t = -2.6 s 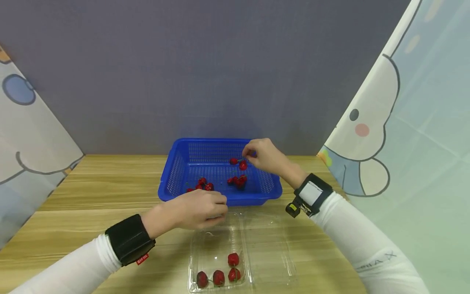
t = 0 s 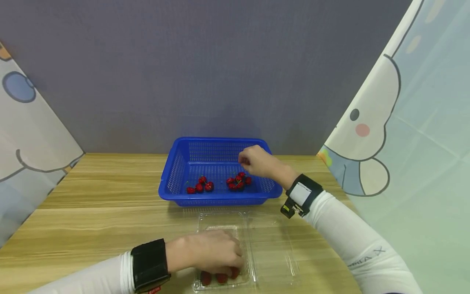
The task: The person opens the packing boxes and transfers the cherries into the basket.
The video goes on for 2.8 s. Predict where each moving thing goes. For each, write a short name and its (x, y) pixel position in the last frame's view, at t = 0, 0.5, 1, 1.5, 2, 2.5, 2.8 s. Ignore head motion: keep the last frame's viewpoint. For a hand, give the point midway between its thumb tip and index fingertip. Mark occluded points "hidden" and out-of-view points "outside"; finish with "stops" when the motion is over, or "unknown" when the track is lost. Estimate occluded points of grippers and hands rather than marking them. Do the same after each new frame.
pair of red cherries: (234, 271) (235, 269) (234, 264) (233, 260) (232, 256) (228, 235) (221, 218)
left hand: (231, 281) (232, 279) (232, 278) (232, 270) (229, 260) (228, 235) (223, 219)
right hand: (241, 166) (240, 168) (240, 169) (240, 170) (241, 172) (239, 176) (238, 182)

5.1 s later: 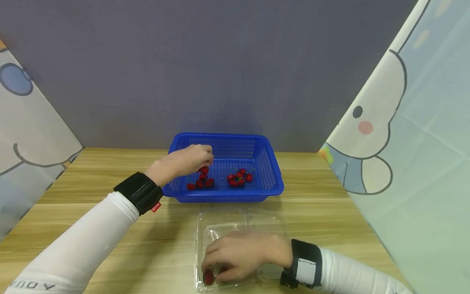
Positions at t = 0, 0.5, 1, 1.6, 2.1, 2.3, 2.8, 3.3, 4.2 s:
pair of red cherries: (203, 171) (200, 172) (200, 171) (201, 181) stops
pair of red cherries: (214, 277) (218, 278) (218, 276) (216, 275) (219, 282) (223, 283) (224, 279) (231, 267) (235, 228)
left hand: (207, 167) (204, 168) (203, 166) (203, 168) (201, 171) (200, 173) (196, 175) (195, 177) (191, 184)
right hand: (207, 284) (218, 292) (221, 293) (215, 285) outside outside (213, 290) (215, 274) (224, 226)

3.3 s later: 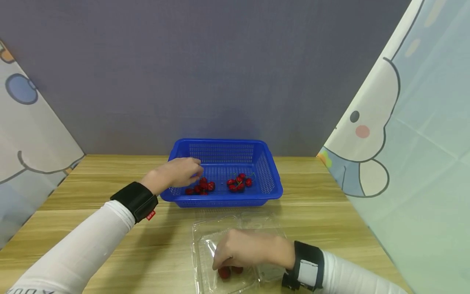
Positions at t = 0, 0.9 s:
pair of red cherries: (231, 270) (235, 231)
right hand: (215, 277) (223, 229)

